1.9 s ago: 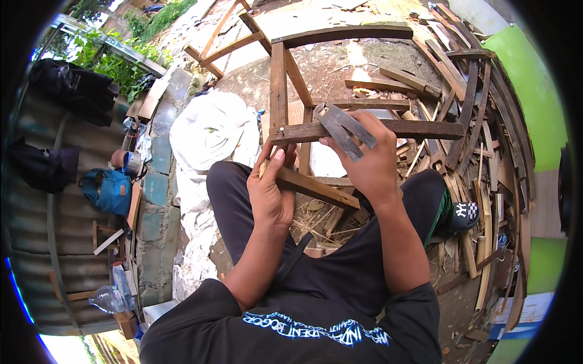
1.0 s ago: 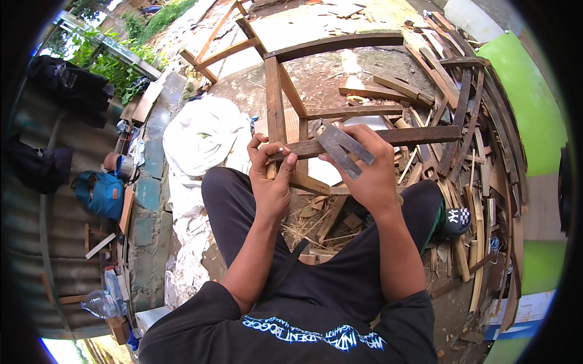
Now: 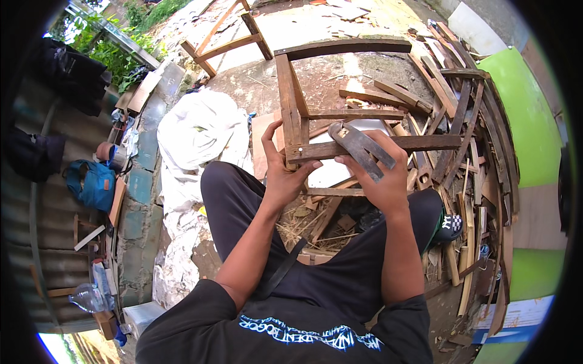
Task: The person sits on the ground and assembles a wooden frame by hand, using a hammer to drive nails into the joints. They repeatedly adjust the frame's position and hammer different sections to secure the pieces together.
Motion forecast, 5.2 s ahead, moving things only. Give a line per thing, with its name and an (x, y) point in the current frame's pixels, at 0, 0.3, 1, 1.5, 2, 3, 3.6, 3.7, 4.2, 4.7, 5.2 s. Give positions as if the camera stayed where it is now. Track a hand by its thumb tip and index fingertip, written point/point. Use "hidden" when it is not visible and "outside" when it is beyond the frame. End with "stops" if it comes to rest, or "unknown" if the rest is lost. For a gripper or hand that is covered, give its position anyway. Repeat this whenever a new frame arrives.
claw hammer: (358, 147) (357, 148) (356, 156) (359, 163) (363, 164) (373, 146) (389, 137) (387, 134) (384, 139) (383, 142) (384, 145)
short wooden rail: (294, 170) (295, 170) (296, 175) (293, 182) (286, 182) (278, 170) (301, 156) (299, 155) (299, 157) (297, 159) (303, 161)
white panel with wooden border: (337, 162) (337, 162) (337, 162) (337, 162) (337, 162) (346, 155) (345, 157) (345, 157) (347, 157) (347, 158) (333, 145)
left hand: (319, 160)/(279, 120) (321, 159)/(280, 120) (328, 171)/(302, 134) (281, 171)/(308, 145) (290, 120)/(281, 112) (319, 156)/(314, 156) (295, 178)/(299, 185) (300, 182)/(312, 190) (305, 179)/(319, 188) (305, 178)/(318, 191) (278, 92)/(281, 98)
right hand: (339, 158)/(357, 141) (337, 159)/(355, 142) (343, 167)/(357, 149) (348, 176)/(359, 159) (351, 177)/(361, 158) (354, 155)/(360, 133) (371, 145)/(376, 126) (369, 144)/(375, 124) (366, 146)/(373, 128) stops

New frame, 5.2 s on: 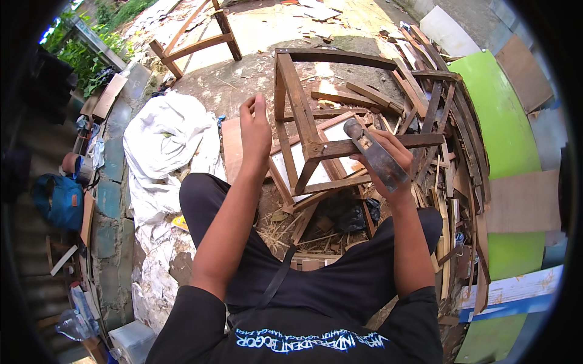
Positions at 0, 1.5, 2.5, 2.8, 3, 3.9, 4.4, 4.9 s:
four-legged wooden frame: (332, 113) (350, 114) (320, 121) (325, 122) (320, 119) (324, 122) (328, 122) (323, 133)
claw hammer: (374, 153) (395, 172) (445, 198) (405, 205) (371, 208) hidden hidden hidden
short wooden rail: (306, 176) (352, 169) stops
left hand: (262, 97)/(261, 103) (313, 67)/(312, 79) (280, 82)/(288, 89) (281, 82)/(290, 88) (278, 79)/(288, 85) (242, 93)/(253, 93) (278, 128)/(287, 143) (247, 128)/(283, 130)
right hand: (356, 157)/(364, 137) (387, 166)/(394, 143) (445, 177)/(432, 184) (392, 199)/(396, 205) (367, 215)/(374, 219) (419, 128)/(416, 134) (411, 123)/(411, 126) (405, 132)/(403, 138)

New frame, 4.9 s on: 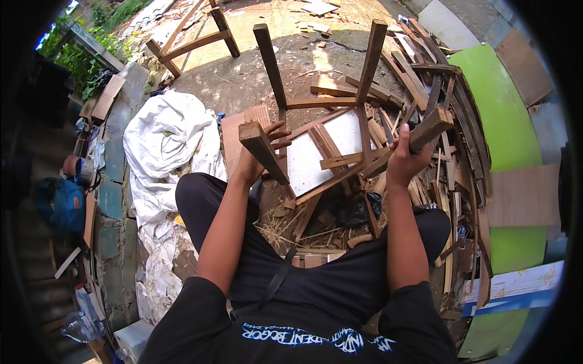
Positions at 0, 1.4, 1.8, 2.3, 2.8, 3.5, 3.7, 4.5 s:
short wooden rail: (351, 158) (401, 173) (404, 201) (330, 207) (319, 187) (322, 174) (321, 181) (322, 180)
left hand: (244, 125)/(281, 126) (254, 166)/(279, 163) (254, 174)/(282, 170) (295, 185)/(286, 177) (290, 181)/(287, 175) (285, 180)/(279, 177) (287, 180)/(281, 177) (293, 185)/(287, 174)
right hand: (404, 125)/(402, 131) (415, 166)/(427, 171) (435, 212)/(434, 214) (368, 194)/(363, 198) (360, 170)/(349, 175) (368, 166)/(358, 169) (366, 170)/(357, 173) (363, 171)/(353, 174)

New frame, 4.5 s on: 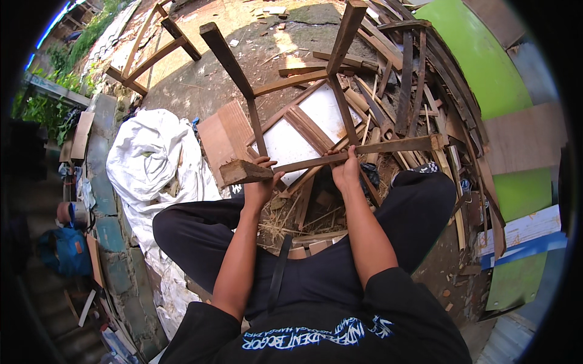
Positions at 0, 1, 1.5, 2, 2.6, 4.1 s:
left hand: (283, 175)/(273, 165) (273, 181)/(273, 165) (278, 182)/(272, 170) (278, 181)/(271, 172) (278, 180)/(271, 170) (281, 177)/(274, 166)
right hand: (353, 145)/(342, 150) (335, 150)/(333, 153) (335, 150)/(333, 152) (345, 163)/(358, 152) (349, 155)/(355, 142) (346, 154)/(355, 144)

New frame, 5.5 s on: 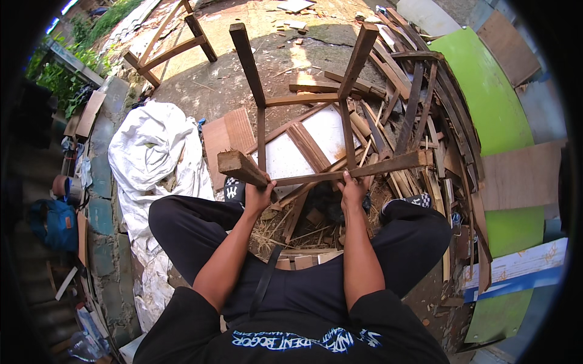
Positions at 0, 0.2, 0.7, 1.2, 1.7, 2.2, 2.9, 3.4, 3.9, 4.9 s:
four-legged wooden frame: (302, 126) (314, 123) (320, 122) (318, 122) stops
left hand: (274, 182)/(267, 181) (278, 177)/(270, 175) (281, 172)/(273, 167) (277, 176)/(274, 168) (280, 181)/(275, 169) (278, 184)/(277, 165) (275, 183)/(279, 157) (281, 185)/(280, 171) (280, 186)/(278, 174) (272, 189)/(251, 160)
right hand: (344, 174)/(364, 165) (349, 174)/(367, 168) (350, 175)/(373, 171) (350, 174)/(370, 170) (351, 173)/(360, 172) (350, 174)/(352, 173) (334, 177)/(334, 178) (335, 177)/(333, 179) (334, 178)/(332, 179) (349, 174)/(359, 165)

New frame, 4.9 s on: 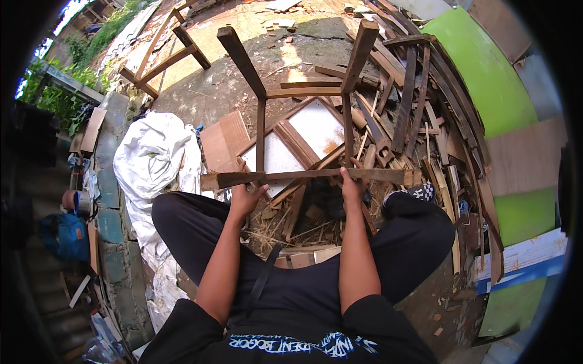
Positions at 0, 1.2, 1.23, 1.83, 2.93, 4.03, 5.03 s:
four-legged wooden frame: (303, 120) (260, 100) (261, 99) (247, 105) (245, 106) (242, 105) (228, 110)
short wooden rail: (303, 174) (305, 158) (306, 157) (293, 161) (290, 161) (285, 159) (271, 163)
left hand: (265, 188)/(242, 161) (287, 171)/(281, 167) (287, 170)/(282, 166) (276, 175)/(276, 175) (281, 177)/(280, 166) (276, 176)/(279, 165) (271, 178)/(273, 167)
right hand: (342, 168)/(352, 158) (329, 138)/(331, 99) (328, 139)/(331, 100) (306, 144)/(309, 103) (302, 155)/(289, 111) (292, 151)/(275, 108) (265, 153)/(245, 118)

